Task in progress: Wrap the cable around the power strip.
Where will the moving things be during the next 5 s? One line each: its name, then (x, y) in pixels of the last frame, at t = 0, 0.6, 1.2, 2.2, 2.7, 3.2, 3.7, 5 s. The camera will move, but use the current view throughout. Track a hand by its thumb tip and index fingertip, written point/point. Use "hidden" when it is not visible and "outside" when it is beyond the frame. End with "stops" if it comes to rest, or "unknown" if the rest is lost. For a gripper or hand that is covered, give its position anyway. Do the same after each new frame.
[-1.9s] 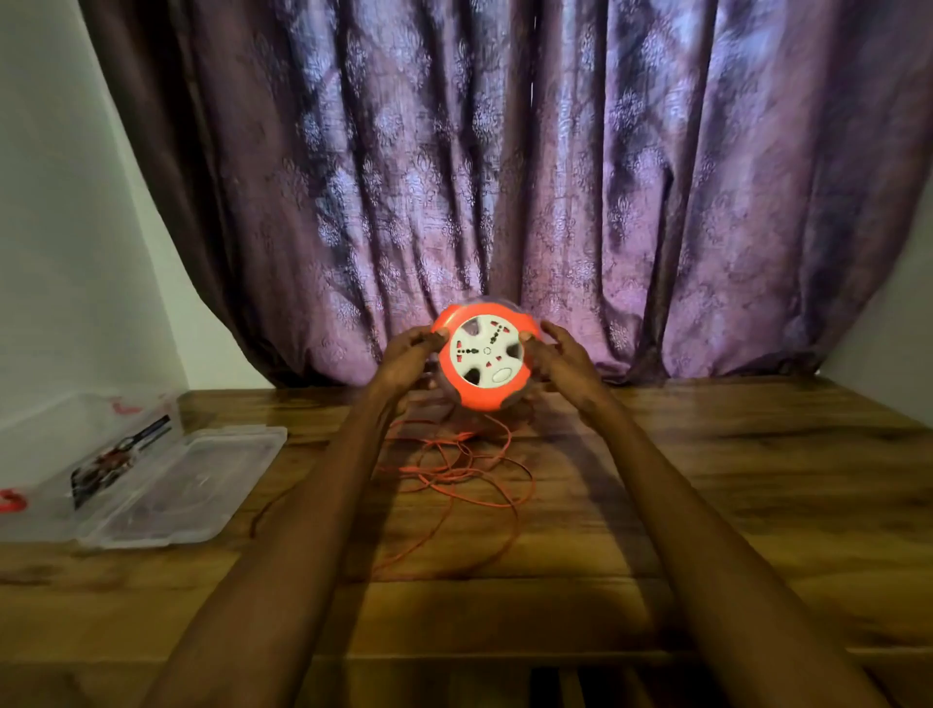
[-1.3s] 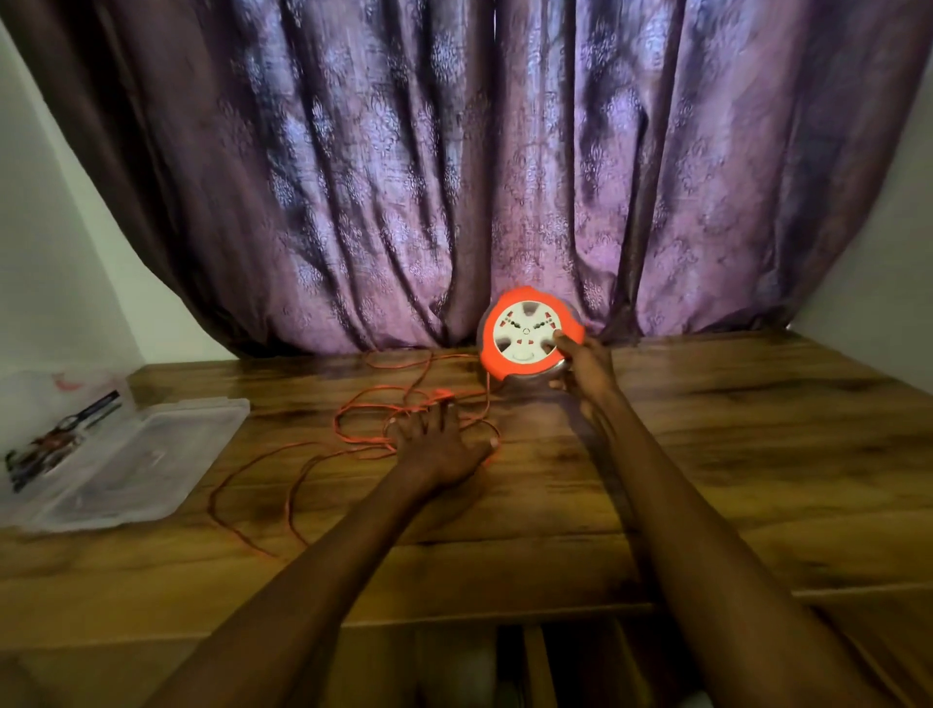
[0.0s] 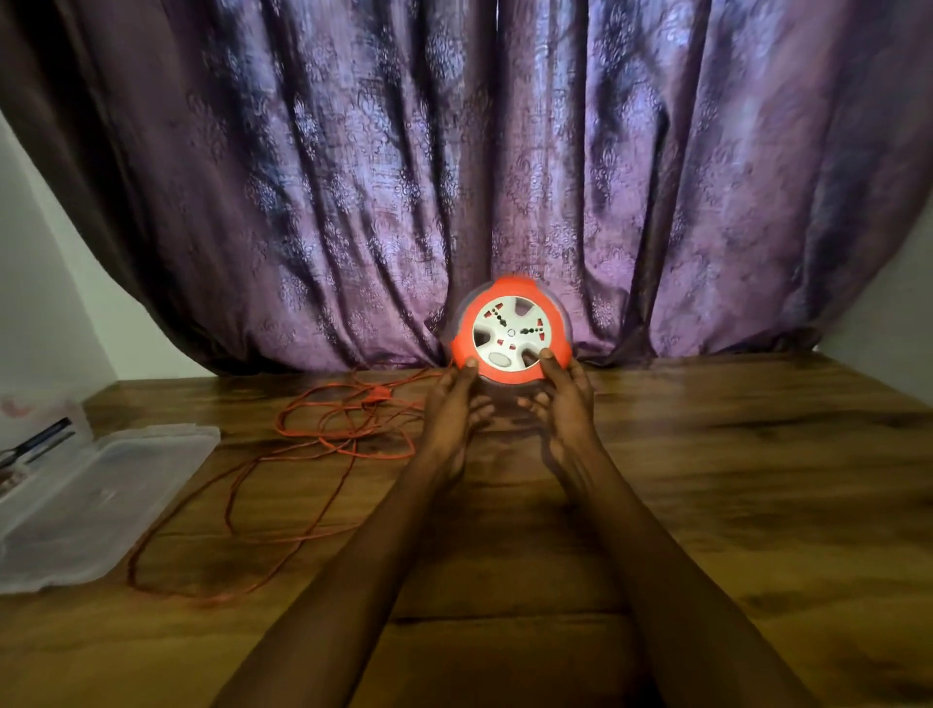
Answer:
round orange and white power strip reel: (512, 331) (491, 366) (499, 354) (480, 370) (474, 356) (479, 361) (498, 340) (475, 332)
orange cable with plug: (338, 435) (338, 435) (338, 435) (348, 431) (358, 420) (357, 420) (401, 421) (357, 429)
left hand: (475, 363)/(486, 366) (456, 373)/(460, 370) (474, 375)/(467, 360) (450, 369)/(454, 365) (441, 366)/(446, 362) (433, 362)/(446, 365) (321, 343)/(350, 340) (454, 362)/(456, 355)
right hand: (540, 353)/(543, 348) (502, 399)/(486, 360) (495, 345)/(511, 356) (500, 392)/(477, 356) (493, 345)/(509, 364) (497, 346)/(513, 340) (520, 323)/(534, 320) (500, 352)/(520, 324)

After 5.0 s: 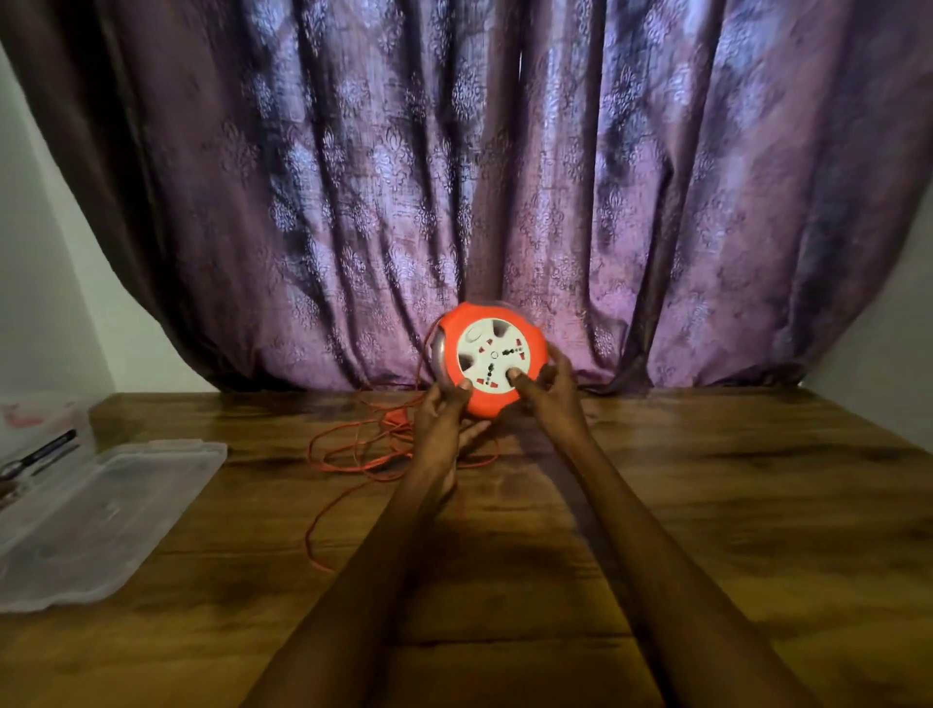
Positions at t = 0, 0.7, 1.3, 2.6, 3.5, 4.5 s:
round orange and white power strip reel: (490, 358) (492, 370) (491, 377) (492, 380) (518, 393) (541, 435)
orange cable with plug: (372, 450) (380, 429) (392, 425) (402, 418) (451, 446) (446, 441)
left hand: (470, 386)/(470, 379) (482, 397)/(477, 386) (472, 395)/(468, 387) (474, 403)/(458, 386) (450, 380)/(438, 378) (437, 397)/(445, 410)
right hand: (514, 378)/(533, 351) (488, 372)/(518, 357) (521, 391)/(502, 364) (480, 373)/(507, 384) (543, 364)/(543, 367) (557, 394)/(553, 387)

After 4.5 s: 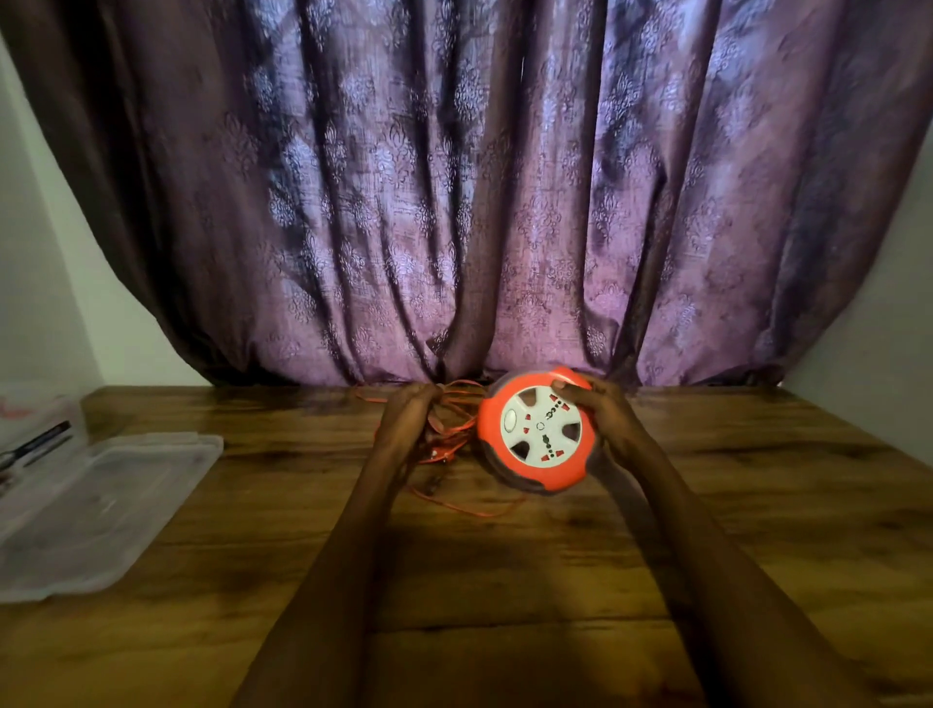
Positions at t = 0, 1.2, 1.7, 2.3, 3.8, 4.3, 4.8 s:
round orange and white power strip reel: (538, 429) (501, 435) (450, 379) (401, 358) (538, 311) (529, 346) (487, 351)
orange cable with plug: (445, 435) (441, 477) (477, 449) (456, 455) (428, 429) (388, 413) (388, 413)
left hand: (436, 392)/(444, 404) (481, 405)/(489, 381) (412, 367)/(420, 363) (367, 363)/(372, 359) (373, 422)/(362, 431) (506, 385)/(519, 406) (460, 381)/(450, 372)
right hand: (554, 389)/(550, 383) (491, 405)/(509, 372) (516, 412)/(532, 395) (495, 382)/(494, 387) (565, 329)/(570, 325) (547, 368)/(552, 362) (508, 387)/(526, 369)

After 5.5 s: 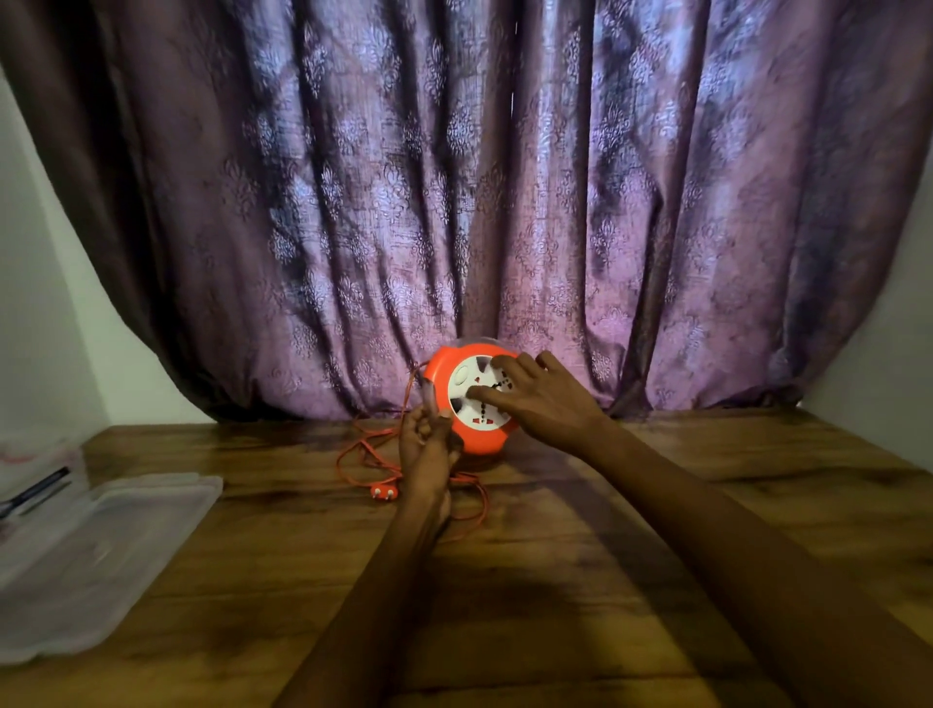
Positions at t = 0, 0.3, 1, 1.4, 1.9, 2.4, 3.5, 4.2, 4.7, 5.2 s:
round orange and white power strip reel: (475, 394) (476, 391) (460, 385) (473, 410) (490, 390) (468, 404) (487, 412) (466, 412) (485, 400) (464, 400)
orange cable with plug: (376, 460) (376, 460) (376, 460) (362, 459) (374, 457) (363, 458) (371, 451) (357, 456) (372, 452) (346, 483)
left hand: (449, 415)/(439, 403) (454, 413)/(440, 406) (430, 409)/(429, 401) (434, 404)/(439, 396) (468, 419)/(455, 406) (436, 421)/(437, 412) (458, 425)/(446, 411) (428, 411)/(431, 401) (454, 415)/(451, 402) (426, 409)/(424, 397)
right hand: (515, 403)/(479, 395) (506, 413)/(475, 381) (482, 385)/(488, 373) (503, 407)/(468, 425) (478, 402)/(505, 363) (502, 412)/(498, 400) (467, 398)/(506, 400) (515, 418)/(469, 429) (465, 408)/(500, 371) (498, 416)/(485, 397)

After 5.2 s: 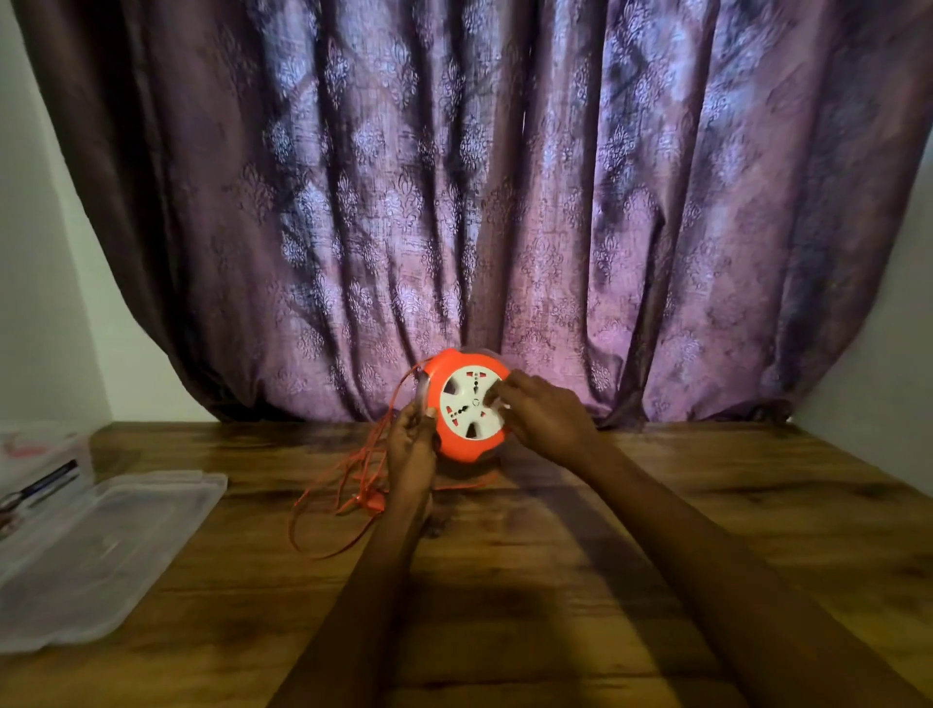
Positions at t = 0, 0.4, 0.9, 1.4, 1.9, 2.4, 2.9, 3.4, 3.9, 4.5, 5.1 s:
round orange and white power strip reel: (469, 404) (466, 414) (487, 419) (488, 417) (531, 374) (497, 383) (497, 408) (498, 410) (494, 409) (483, 423) (500, 416)
orange cable with plug: (354, 482) (350, 478) (362, 480) (360, 485) (404, 466) (385, 477) (383, 478) (389, 478) (380, 471) (379, 480) (399, 464)
left hand: (431, 413)/(430, 401) (423, 406)/(427, 401) (449, 411)/(449, 396) (428, 411)/(441, 422) (368, 437)/(366, 436) (489, 418)/(494, 425) (469, 423)/(426, 387) (480, 427)/(447, 384) (472, 435)/(448, 401) (456, 435)/(451, 408) (481, 437)/(470, 412)
right hand: (502, 421)/(490, 403) (520, 414)/(475, 429) (517, 431)/(486, 435) (517, 426)/(484, 426) (562, 405)/(530, 383) (535, 422)/(495, 392) (528, 426)/(489, 423) (506, 432)/(492, 382) (487, 386)/(496, 419) (520, 420)/(482, 434) (498, 429)/(497, 383)

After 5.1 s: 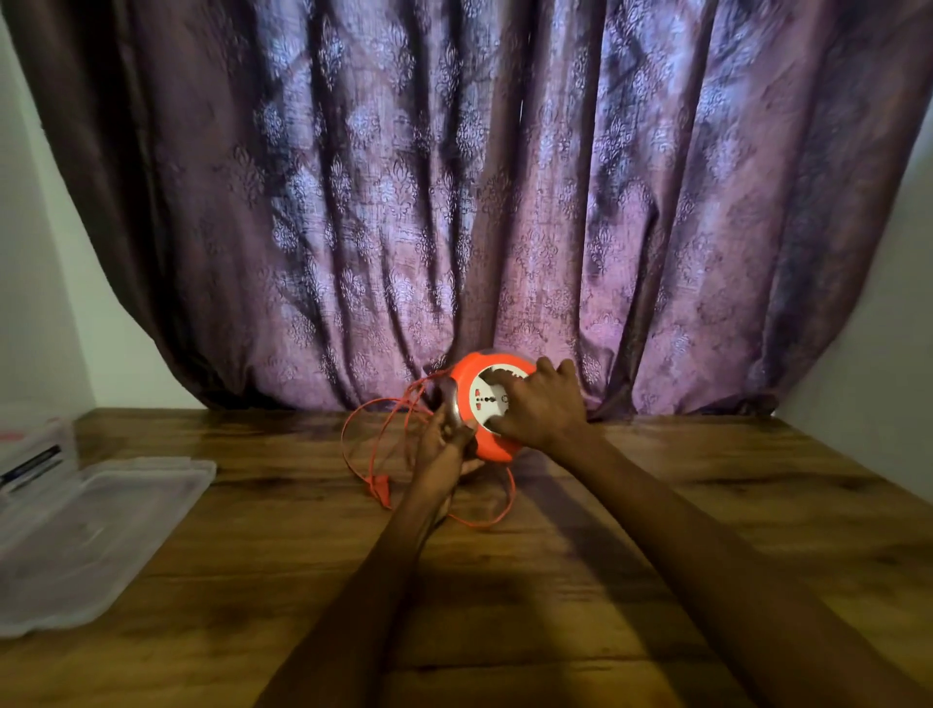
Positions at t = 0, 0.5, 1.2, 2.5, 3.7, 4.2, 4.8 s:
round orange and white power strip reel: (493, 406) (483, 398) (512, 411) (509, 401) (476, 394) (490, 395) (471, 404)
orange cable with plug: (391, 453) (389, 453) (403, 455) (357, 450) (350, 449) (359, 449) (358, 443)
left hand: (474, 426)/(463, 401) (466, 425)/(448, 394) (440, 412)/(442, 394) (454, 434)/(452, 430) (457, 409)/(451, 396) (470, 413)/(457, 389) (442, 410)/(443, 403)
right hand: (491, 419)/(490, 373) (490, 377)/(512, 378) (543, 401)/(545, 379) (532, 397)/(552, 381) (502, 424)/(488, 386) (478, 406)/(506, 373) (498, 394)/(490, 379)

